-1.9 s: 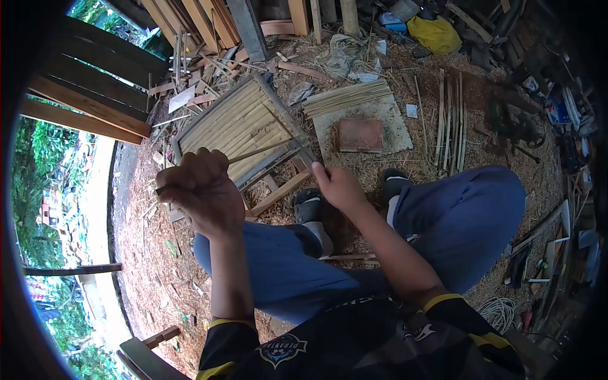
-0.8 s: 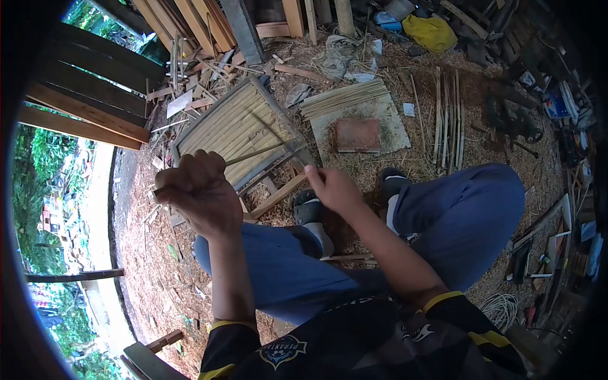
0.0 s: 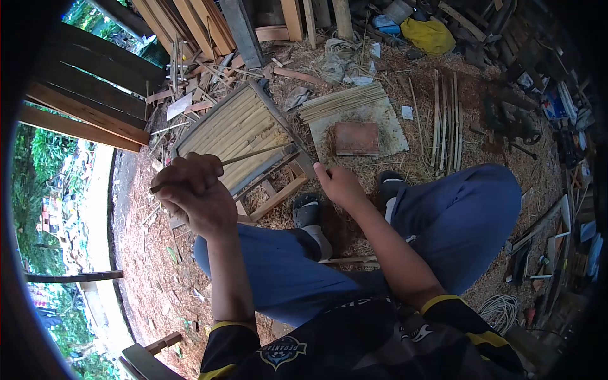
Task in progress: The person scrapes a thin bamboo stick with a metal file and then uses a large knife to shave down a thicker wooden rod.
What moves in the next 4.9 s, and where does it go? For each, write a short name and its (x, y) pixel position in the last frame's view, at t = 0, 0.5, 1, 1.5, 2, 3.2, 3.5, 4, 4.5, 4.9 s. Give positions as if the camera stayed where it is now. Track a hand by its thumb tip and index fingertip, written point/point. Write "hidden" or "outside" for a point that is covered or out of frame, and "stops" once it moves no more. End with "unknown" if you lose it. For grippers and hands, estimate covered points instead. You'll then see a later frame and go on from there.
thin bamboo strip: (236, 160) (227, 160) (224, 164) (235, 168) (245, 169) (248, 166) (245, 165) stops
large knife: (297, 146) (235, 158) (239, 156) (233, 161) (268, 146) (276, 145) (289, 144) (248, 154) (248, 159) (232, 160)
left hand: (155, 195)/(187, 180) (144, 196)/(172, 187) (142, 198)/(170, 187) (165, 212)/(193, 195) (172, 218)/(202, 200) (172, 209)/(206, 200) (164, 205)/(199, 199) (159, 205)/(199, 203) (159, 209)/(199, 206) unknown
right hand: (318, 166)/(327, 184) (276, 186)/(291, 203) (278, 185)/(294, 203) (275, 189)/(289, 206) (296, 175)/(307, 192) (302, 172)/(311, 191) (309, 168)/(318, 186) (289, 177)/(301, 195) (286, 183)/(296, 197) (278, 190)/(291, 202)

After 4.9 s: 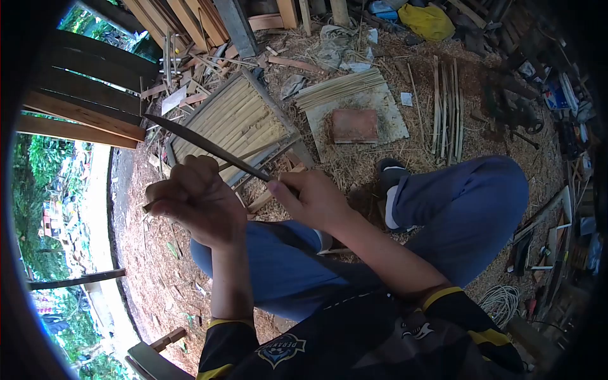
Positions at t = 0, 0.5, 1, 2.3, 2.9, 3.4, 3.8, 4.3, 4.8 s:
large knife: (222, 154) (243, 149) (263, 144) (241, 148) (290, 135) (266, 137) (269, 137) (234, 153) (241, 152)
right hand: (271, 184)/(287, 195) (281, 173)/(293, 189) (292, 168)/(302, 182) (278, 172)/(291, 190) (310, 159)/(320, 177) (293, 163)/(307, 186) (294, 164)/(308, 184) (273, 179)/(289, 193) (280, 175)/(293, 191)

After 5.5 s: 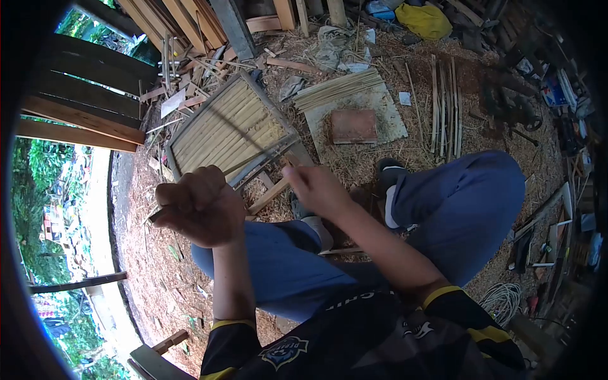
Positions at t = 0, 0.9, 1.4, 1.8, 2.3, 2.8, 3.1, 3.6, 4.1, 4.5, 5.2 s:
large knife: (256, 145) (246, 148) (244, 154) (235, 158) (253, 151) (283, 142) (263, 143) (280, 138) (282, 138) (282, 138) (292, 138)
right hand: (286, 171)/(299, 186) (283, 172)/(295, 187) (285, 177)/(298, 190) (281, 183)/(297, 196) (288, 174)/(301, 188) (303, 166)/(314, 184) (294, 168)/(306, 187) (302, 165)/(312, 183) (305, 165)/(317, 182) (306, 165)/(317, 183) (311, 158)/(325, 178)

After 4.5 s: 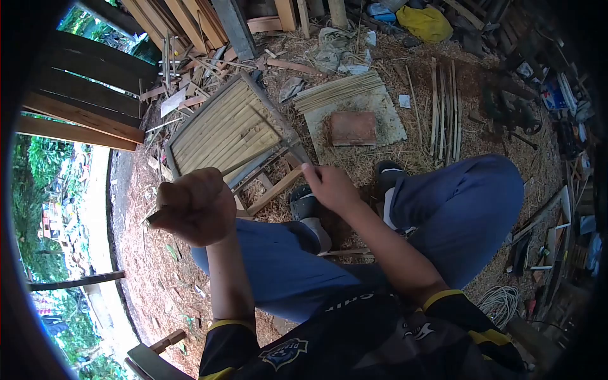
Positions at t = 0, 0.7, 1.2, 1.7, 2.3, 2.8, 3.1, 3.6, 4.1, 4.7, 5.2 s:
large knife: (282, 140) (291, 140) (287, 139) (277, 141) (274, 144) (265, 144) (275, 142) (257, 150) (286, 142) stops
left hand: (141, 228)/(186, 213) (136, 225)/(180, 211) (131, 234)/(181, 211) (140, 246)/(189, 221) (141, 246)/(193, 222) (141, 244)/(195, 222) (141, 245)/(195, 221) (145, 257)/(197, 223) (144, 252)/(198, 222) (131, 233)/(183, 212) (133, 239)/(181, 211)
right hand: (305, 167)/(316, 185) (311, 160)/(325, 180) (309, 163)/(320, 183) (302, 167)/(312, 180) (304, 167)/(316, 182) (301, 165)/(316, 181) (309, 162)/(324, 180) (298, 168)/(317, 181) (308, 161)/(325, 176) (319, 157)/(335, 174) (312, 160)/(327, 179)

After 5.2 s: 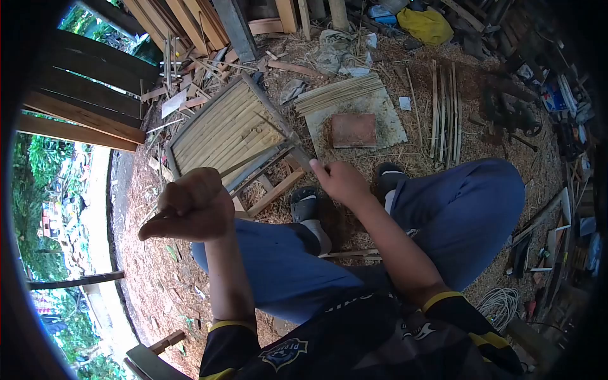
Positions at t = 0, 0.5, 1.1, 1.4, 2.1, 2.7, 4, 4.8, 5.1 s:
thin bamboo strip: (233, 168) (232, 170) (238, 171) (237, 170) (234, 174) (237, 179) (242, 178) stops
large knife: (290, 142) (270, 144) (283, 141) (290, 142) (230, 160) (226, 162) (229, 161) (268, 146) (232, 158)
left hand: (134, 239)/(183, 212) (134, 239)/(183, 212) (140, 241)/(191, 214) (138, 242)/(188, 212) (140, 250)/(189, 219) (153, 262)/(198, 227) (154, 262)/(202, 224) (148, 258)/(195, 220) (151, 260)/(201, 221)
right hand: (313, 162)/(328, 181) (304, 167)/(318, 186) (311, 162)/(329, 183) (312, 158)/(330, 178) (275, 181)/(293, 198) (274, 186)/(295, 204) (280, 184)/(299, 199) (300, 170)/(314, 185) (282, 180)/(296, 195)

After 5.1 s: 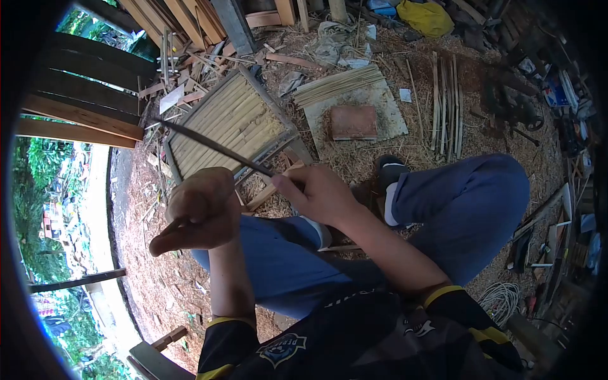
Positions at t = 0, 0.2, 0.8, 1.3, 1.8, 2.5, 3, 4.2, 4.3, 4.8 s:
thin bamboo strip: (238, 169) (238, 172) (234, 173) (237, 170) (239, 170) (235, 166) (232, 165) (202, 173) stops
large knife: (228, 152) (276, 138) (217, 164) (275, 138) (230, 157) (269, 138) (291, 133) (249, 132) (248, 131) (226, 134)
left hand: (145, 259)/(195, 218) (145, 259)/(193, 222) (145, 258)/(192, 217) (148, 260)/(196, 220) (151, 261)/(200, 219) (137, 247)/(188, 212) (134, 242)/(186, 210) (124, 218)/(113, 202) (127, 219)/(122, 204) (149, 205)/(133, 203)
right hand: (280, 173)/(295, 188) (300, 163)/(312, 179) (273, 186)/(295, 201) (301, 165)/(312, 178) (280, 184)/(291, 191) (304, 164)/(320, 181) (313, 153)/(330, 174) (280, 164)/(291, 190) (279, 164)/(293, 193) (268, 173)/(284, 207)

